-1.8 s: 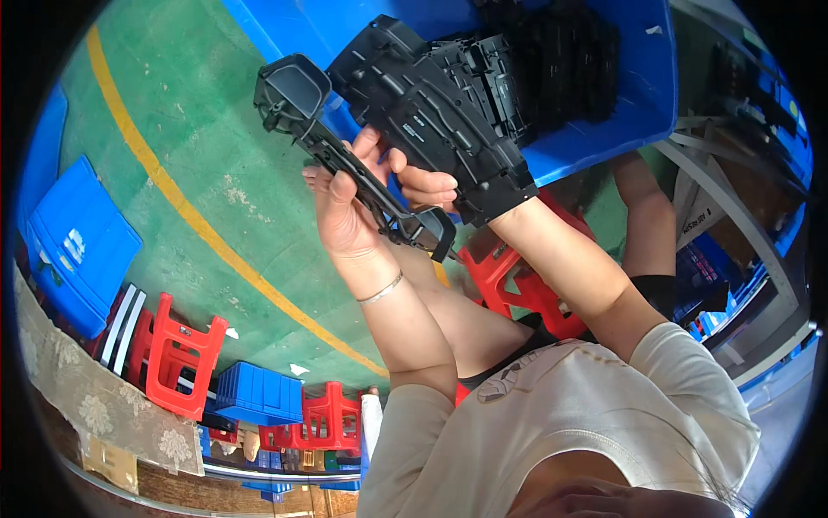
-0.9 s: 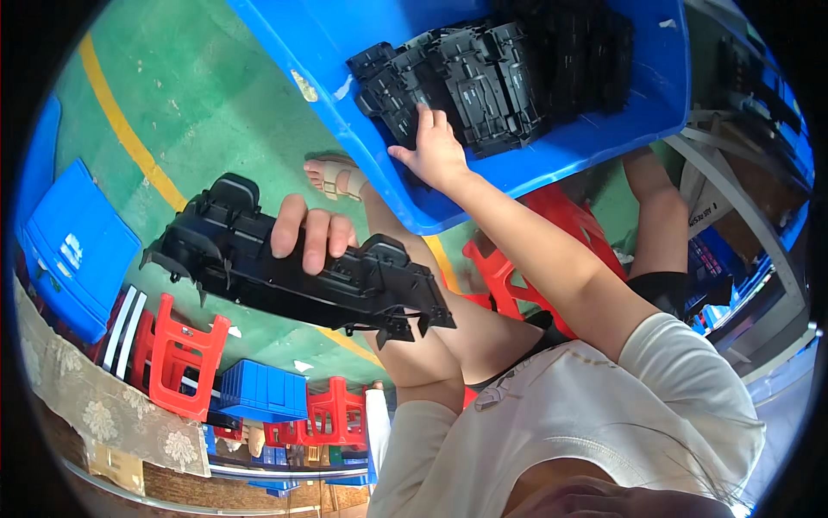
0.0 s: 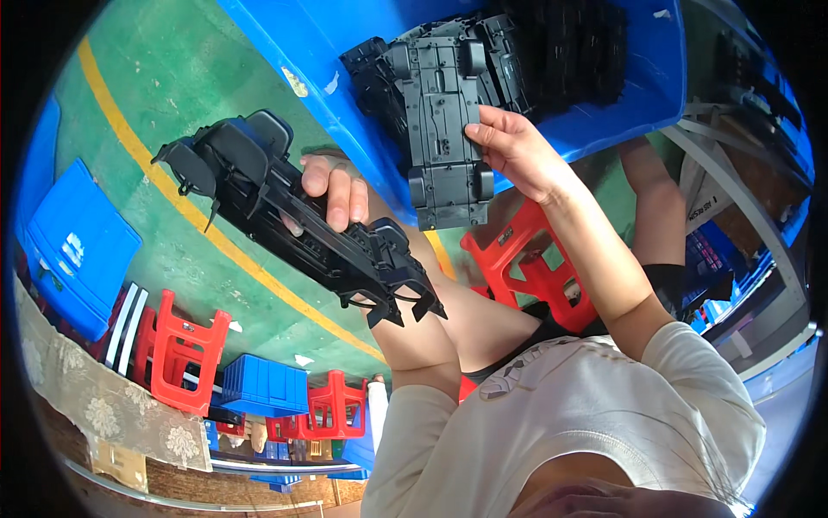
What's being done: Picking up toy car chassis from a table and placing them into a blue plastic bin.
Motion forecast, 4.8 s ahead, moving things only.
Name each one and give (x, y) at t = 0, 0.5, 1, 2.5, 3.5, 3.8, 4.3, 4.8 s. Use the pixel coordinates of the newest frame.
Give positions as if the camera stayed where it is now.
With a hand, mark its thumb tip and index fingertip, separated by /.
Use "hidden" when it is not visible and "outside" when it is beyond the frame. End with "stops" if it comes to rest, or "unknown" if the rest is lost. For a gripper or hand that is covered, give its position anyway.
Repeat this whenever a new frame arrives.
black toy car chassis: (278, 231) (338, 169) (291, 200) (415, 79) (380, 45) (390, 39) hidden hidden
black toy car chassis: (317, 214) (381, 156) (319, 175) (420, 70) (379, 40) (388, 35) hidden hidden
black toy car chassis: (444, 129) (443, 102) (385, 119) (429, 41) (373, 28) (381, 21) stops
black toy car chassis: hidden hidden hidden outside outside outside outside (493, 58)
left hand: (281, 220)/(307, 198) (311, 170)/(339, 166) (338, 137)/(316, 168) (448, 90)/(396, 62) (485, 165)/(478, 151) (487, 152)/(484, 140) (482, 136)/(476, 128) (412, 98)/(450, 81)
right hand: (466, 125)/(448, 122) (470, 108)/(449, 91) (405, 145)/(420, 62) (451, 130)/(464, 49) (400, 29)/(372, 29) outside outside (538, 88)/(535, 74)

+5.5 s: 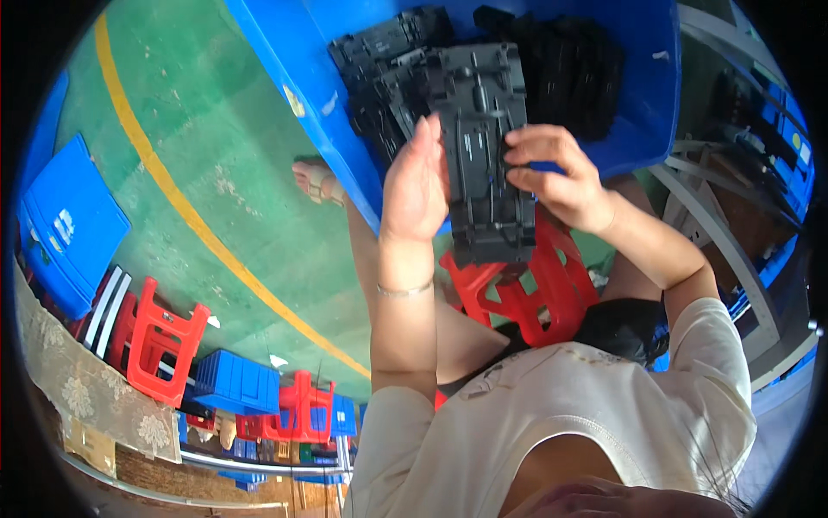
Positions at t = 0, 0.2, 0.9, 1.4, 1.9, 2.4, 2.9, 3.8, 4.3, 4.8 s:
black toy car chassis: (481, 153) (481, 152) (496, 112) (425, 137) (429, 139) (423, 138) (418, 140) (427, 144) (418, 143) (417, 141)
black toy car chassis: (466, 102) (466, 102) (466, 102) (466, 102) (488, 106) (500, 116) (503, 107) (494, 115) (489, 112) (499, 111)
left hand: (418, 117)/(472, 105) (409, 113)/(469, 101) (475, 131)/(465, 105) (399, 112)/(429, 103) (402, 111)/(435, 102) (403, 112)/(433, 106) (401, 112)/(428, 109) stops
right hand: (523, 187)/(518, 178) (523, 185)/(516, 176) (523, 128)/(530, 118) (517, 100)/(519, 91) (498, 112)/(527, 80) (514, 103)/(517, 106) (517, 77)/(520, 92) (508, 86)/(513, 101) (510, 87)/(515, 103) (523, 89)/(528, 100)

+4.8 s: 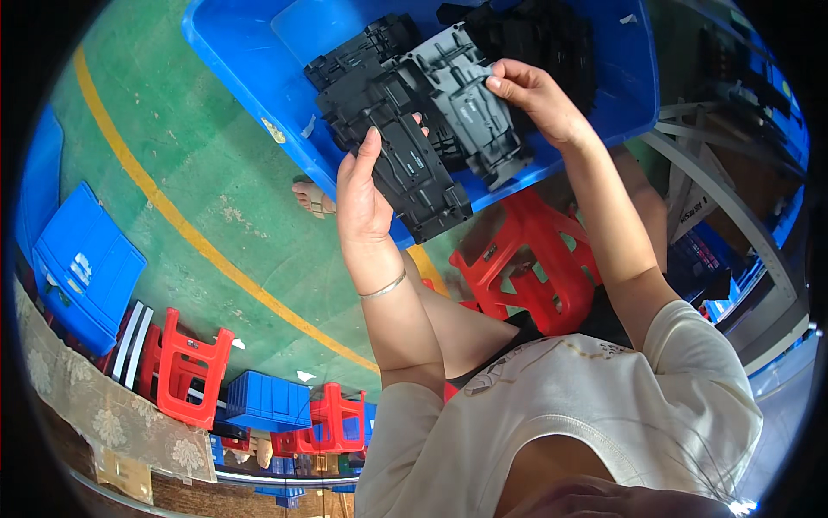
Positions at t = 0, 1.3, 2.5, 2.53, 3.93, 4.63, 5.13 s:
black toy car chassis: (396, 149) (467, 53) (469, 47) (469, 47) hidden hidden hidden
black toy car chassis: (471, 106) (431, 110) stops
black toy car chassis: hidden hidden (516, 65) (510, 66) (372, 135) (368, 136) (388, 135)
black toy car chassis: hidden hidden hidden hidden (484, 58) (491, 43) (391, 114)
left hand: (373, 130)/(399, 118) (332, 150)/(348, 141) (415, 139)/(421, 135) (416, 137)/(421, 133) (333, 141)/(345, 128) (331, 146)/(337, 135) (382, 124)/(372, 113)
right hand: (487, 80)/(495, 90) (436, 37)/(447, 22) (508, 100)/(541, 74) (498, 102)/(536, 72) (476, 90)/(487, 66) (545, 96)/(537, 73) (474, 186)/(459, 152)

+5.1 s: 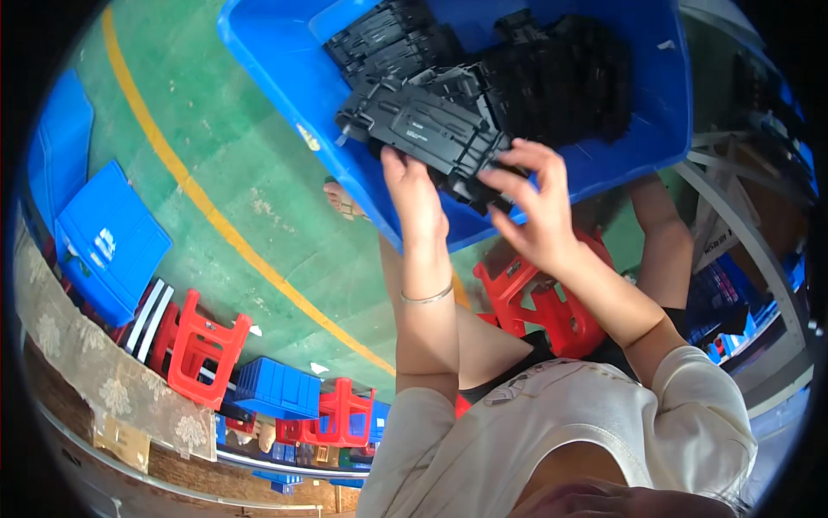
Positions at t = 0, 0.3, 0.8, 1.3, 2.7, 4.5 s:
black toy car chassis: (464, 125) (464, 125) (464, 125) (464, 125) (457, 159) (474, 136)
black toy car chassis: (420, 149) (408, 134) (426, 134) (295, 217) (297, 214) (409, 151)
black toy car chassis: (424, 129) (418, 115) (452, 121) (309, 200) (316, 198) (423, 142)
left hand: (415, 138)/(406, 125) (412, 136)/(410, 122) (425, 134)/(427, 122) (279, 224)/(301, 190) (283, 234)/(312, 192) (408, 162)/(414, 132)
right hand: (501, 207)/(489, 175) (487, 225)/(472, 200) (492, 166)/(507, 125) (489, 131)/(490, 121) (483, 141)/(469, 153) (500, 129)/(491, 136)

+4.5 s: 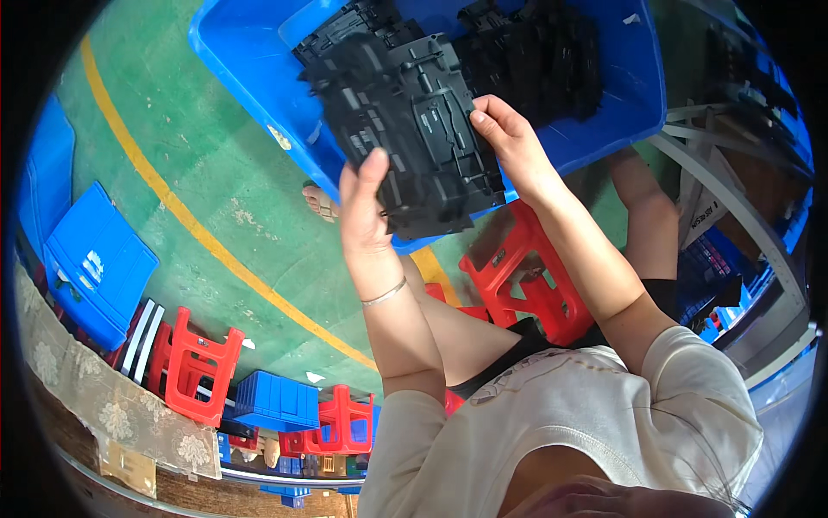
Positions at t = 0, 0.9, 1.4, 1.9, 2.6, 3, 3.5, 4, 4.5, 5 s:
black toy car chassis: (446, 123) (332, 14) (333, 20) (352, 37) hidden hidden hidden hidden hidden hidden
black toy car chassis: (382, 142) (335, 23) (338, 29) hidden hidden hidden hidden hidden hidden hidden
black toy car chassis: (395, 132) (334, 19) (336, 25) hidden hidden hidden hidden hidden hidden hidden
black toy car chassis: hidden (396, 125) (396, 125) (406, 127) (437, 128) (470, 162) (439, 154) (430, 173) (422, 187) (320, 233)
left hand: (380, 152)/(386, 124) (499, 149)/(479, 130) (514, 162)/(499, 151) (508, 177)/(492, 181) (449, 174)/(435, 178) (472, 162)/(449, 143) (446, 144)/(461, 128) (371, 146)/(474, 130) (357, 145)/(457, 132) (292, 232)/(294, 187)
right hand: (472, 114)/(463, 122) (345, 23)/outside (341, 17)/outside (422, 94)/(398, 86) (480, 98)/(484, 107) (486, 89)/(506, 97) (454, 98)/(445, 96) (461, 72)/(436, 75) (436, 74)/(424, 79) (404, 133)/(408, 123)

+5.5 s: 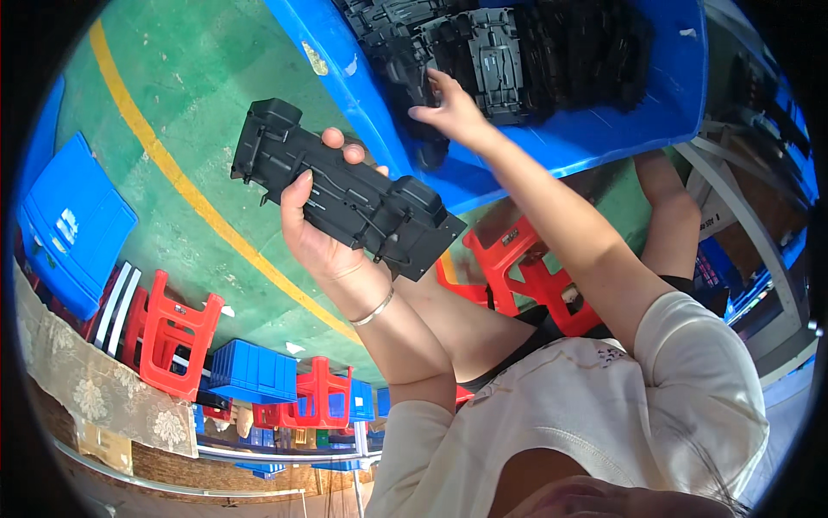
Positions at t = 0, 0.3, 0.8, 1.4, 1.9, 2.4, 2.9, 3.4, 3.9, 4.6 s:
black toy car chassis: (347, 192) (345, 192) (366, 167) (391, 159) (405, 164) (404, 164) (406, 155) (568, 230) (566, 247) (564, 199)
black toy car chassis: (414, 97) (456, 133) (468, 147) (452, 169) (499, 196) (491, 199) (510, 179) (586, 230) (588, 249) (588, 214)
left hand: (292, 193)/(307, 146) (308, 180)/(325, 133) (367, 136)/(377, 117) (394, 104)/(403, 98) (388, 104)/(405, 95) (384, 104)/(400, 97) (402, 111)/(419, 111) (575, 169)/(586, 198) (572, 212)/(604, 195) (597, 224)/(597, 171)
right hand: (404, 117)/(416, 82) (504, 112)/(440, 113) (489, 116)/(450, 90) (463, 136)/(463, 85) (492, 126)/(472, 84) (488, 124)/(471, 82) (545, 143)/(530, 122) (572, 275)/(547, 268) (573, 250)/(562, 237) (580, 62)/(551, 45)

